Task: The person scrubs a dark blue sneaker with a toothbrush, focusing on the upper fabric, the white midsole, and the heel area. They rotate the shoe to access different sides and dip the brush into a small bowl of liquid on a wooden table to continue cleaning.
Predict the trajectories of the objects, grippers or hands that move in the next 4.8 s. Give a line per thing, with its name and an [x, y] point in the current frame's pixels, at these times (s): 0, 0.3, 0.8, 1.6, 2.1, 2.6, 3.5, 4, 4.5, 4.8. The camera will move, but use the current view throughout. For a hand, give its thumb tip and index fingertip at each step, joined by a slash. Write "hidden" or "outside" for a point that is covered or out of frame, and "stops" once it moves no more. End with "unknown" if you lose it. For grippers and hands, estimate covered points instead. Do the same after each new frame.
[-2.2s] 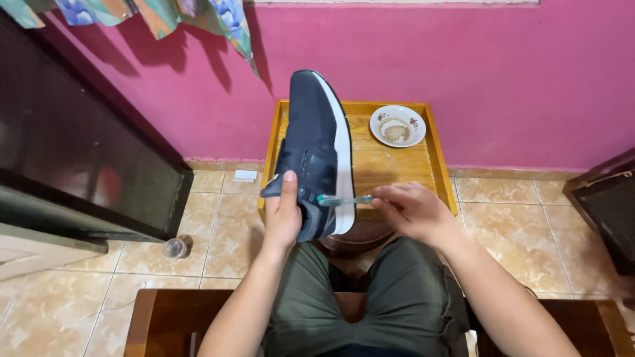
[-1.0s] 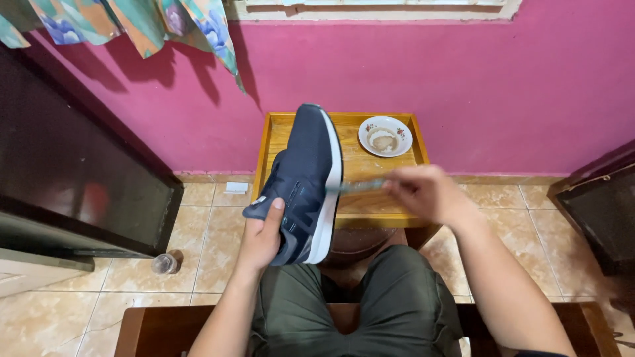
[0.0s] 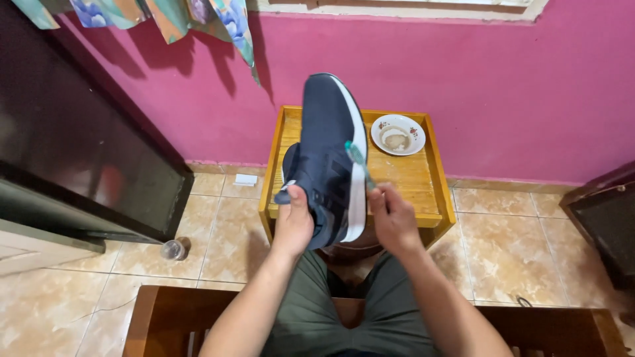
dark blue sneaker with white sole: [327, 161] [329, 162] [319, 155] [278, 133] [278, 134] [325, 152] [324, 157] [321, 153] [330, 155] [323, 164]
teal toothbrush: [367, 177] [370, 180] [365, 191] [350, 181] [344, 179] [372, 154] [368, 172] [375, 170] [374, 175] [369, 177]
left hand: [288, 193]/[313, 180] [299, 177]/[317, 174] [292, 174]/[308, 171] [257, 150]/[275, 145] [256, 161]/[274, 154] [305, 178]/[319, 169] [312, 183]/[316, 183] [313, 188]/[310, 190] [318, 178]/[323, 178] [304, 177]/[313, 181]
right hand: [373, 190]/[370, 196] [376, 194]/[372, 202] [374, 209]/[372, 214] [356, 198]/[354, 200] [350, 193]/[348, 198] [379, 171]/[384, 184] [384, 179]/[399, 188] [401, 180]/[406, 186] [391, 185]/[394, 187] [388, 186]/[393, 189]

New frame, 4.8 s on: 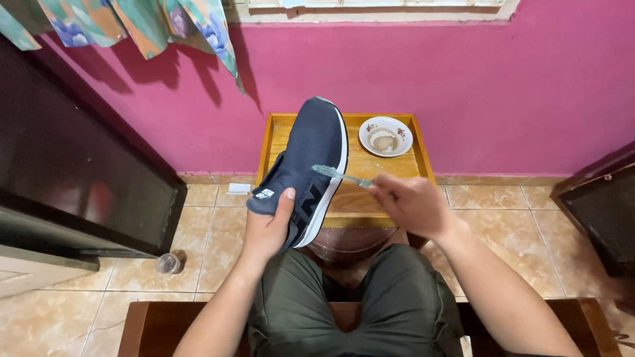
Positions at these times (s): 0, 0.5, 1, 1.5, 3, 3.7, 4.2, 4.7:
dark blue sneaker with white sole: [308, 171] [300, 172] [309, 177] [329, 197] [315, 296] [313, 206] [304, 169] [328, 141]
teal toothbrush: [356, 180] [352, 200] [364, 198] [407, 163] [405, 256] [440, 167] [403, 154] [398, 143]
left hand: [290, 184]/[299, 188] [275, 181]/[287, 184] [284, 182]/[297, 188] [301, 208]/[311, 214] outside/[306, 326] [328, 245]/[308, 221] [315, 205]/[302, 188] [338, 150]/[329, 148]
right hand: [375, 189]/[380, 191] [370, 201]/[375, 204] [382, 202]/[390, 203] [431, 181]/[437, 179] [436, 275]/[434, 256] [443, 195]/[448, 178] [410, 170]/[407, 162] [400, 159]/[399, 148]

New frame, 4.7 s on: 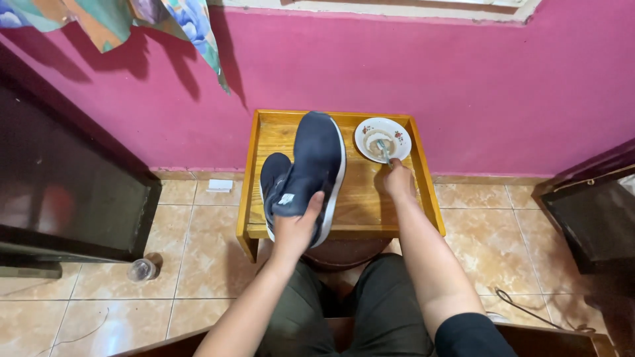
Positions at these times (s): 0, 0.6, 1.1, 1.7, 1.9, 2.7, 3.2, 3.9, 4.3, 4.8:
dark blue sneaker with white sole: [311, 173] [322, 174] [312, 181] [314, 184] [318, 178] [305, 186] [306, 228] [301, 232] [309, 286] outside
teal toothbrush: [387, 157] [390, 149] [407, 137] [412, 144] [405, 147] [410, 146] [422, 144] [412, 145] [430, 182] [447, 331]
left hand: [323, 185]/[313, 178] [329, 180]/[325, 184] [323, 193]/[315, 193] [329, 200]/[318, 200] [333, 206]/[315, 197] [322, 217]/[306, 201] [322, 272]/[306, 242] [334, 274]/[310, 245] [340, 338]/[317, 292] outside
right hand: [390, 174]/[388, 161] [396, 163]/[394, 156] [413, 156]/[412, 147] [415, 166]/[414, 156] [411, 165]/[409, 159] [416, 164]/[414, 160] [426, 168]/[428, 154] [417, 168]/[414, 156] [441, 193]/[430, 190] [467, 344]/[467, 332]

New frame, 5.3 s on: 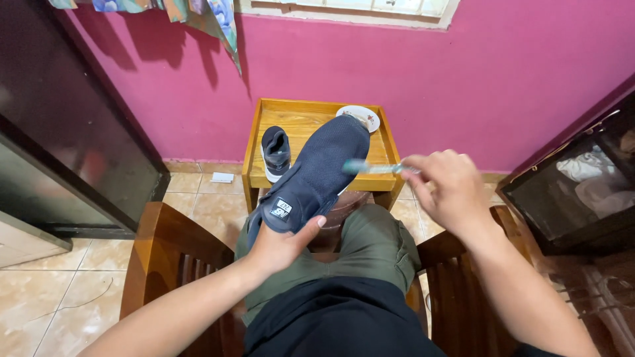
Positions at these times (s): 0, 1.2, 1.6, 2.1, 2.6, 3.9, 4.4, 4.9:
dark blue sneaker with white sole: [314, 176] [319, 183] [325, 182] [331, 186] [324, 185] [325, 181] stops
teal toothbrush: [389, 169] [398, 169] [402, 170] [383, 186] [409, 155] [403, 163] [377, 185] [386, 169]
left hand: [329, 211]/[322, 193] [335, 214]/[320, 197] [333, 222]/[324, 186] [342, 221]/[327, 209] [337, 217]/[326, 198] [328, 228]/[318, 198] [335, 222]/[318, 195] [338, 223]/[325, 198]
right hand: [405, 172]/[404, 162] [412, 173]/[411, 168] [415, 171]/[415, 165] [397, 185]/[396, 182] [425, 160]/[427, 157] [412, 166]/[414, 162] [390, 185]/[389, 182] [405, 174]/[406, 168]

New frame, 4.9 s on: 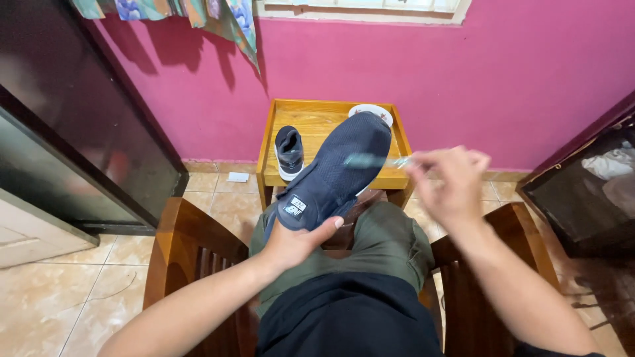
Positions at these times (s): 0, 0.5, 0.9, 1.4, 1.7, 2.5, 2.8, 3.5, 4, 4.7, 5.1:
dark blue sneaker with white sole: [331, 172] [342, 174] [347, 165] [347, 161] [343, 158] [333, 159] [340, 160] [345, 160] [357, 194] [369, 181] [362, 198]
teal toothbrush: [393, 162] [371, 188] [372, 173] [369, 175] [374, 182] [372, 189] [363, 197] [361, 189] [352, 201] [367, 156] [346, 193]
left hand: [344, 214]/[332, 189] [351, 212]/[338, 186] [358, 206]/[351, 162] [364, 200]/[356, 165] [356, 205]/[347, 176] [355, 205]/[348, 181] [364, 211]/[351, 180] [366, 219]/[348, 171] [290, 178]/[355, 166] [281, 169]/[354, 152] [285, 173]/[359, 162]
right hand: [411, 167]/[412, 160] [383, 184]/[389, 182] [383, 169]/[387, 158] [381, 163]/[395, 159] [395, 180]/[397, 170] [388, 187]/[391, 183] [372, 193]/[388, 191] [373, 192]/[375, 182] [358, 187]/[367, 181] [380, 148]/[384, 138] [351, 182]/[354, 177]

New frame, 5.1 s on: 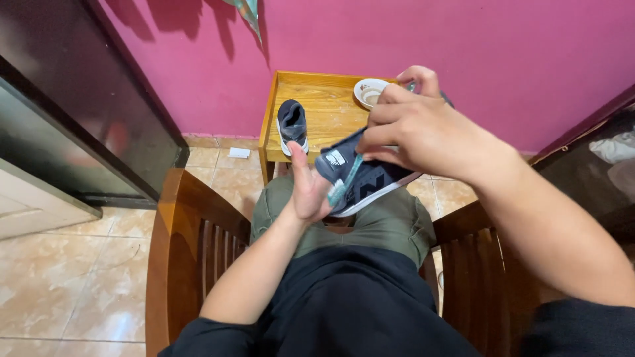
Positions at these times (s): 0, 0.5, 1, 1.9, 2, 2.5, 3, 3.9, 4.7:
dark blue sneaker with white sole: [369, 174] [383, 176] [373, 151] [310, 96] [320, 99] [329, 124] [334, 134] [331, 127] [310, 125]
teal toothbrush: [354, 167] [370, 163] [374, 138] [339, 151] [349, 120] [386, 100] [399, 104] [419, 115] [401, 101]
left hand: [291, 145]/[367, 136] [317, 141]/[378, 145] [295, 139]/[368, 127] [264, 154]/[290, 105] [283, 157]/[307, 110] [268, 169]/[312, 125] [264, 175]/[314, 137] [294, 176]/[310, 127] [297, 193]/[300, 130]
right hand: [360, 156]/[363, 151] [379, 156]/[384, 148] [389, 130]/[395, 123] [353, 170]/[352, 163] [360, 138]/[361, 131] [399, 111]/[396, 105] [413, 119]/[412, 111] [428, 131]/[428, 124] [412, 121]/[414, 112]

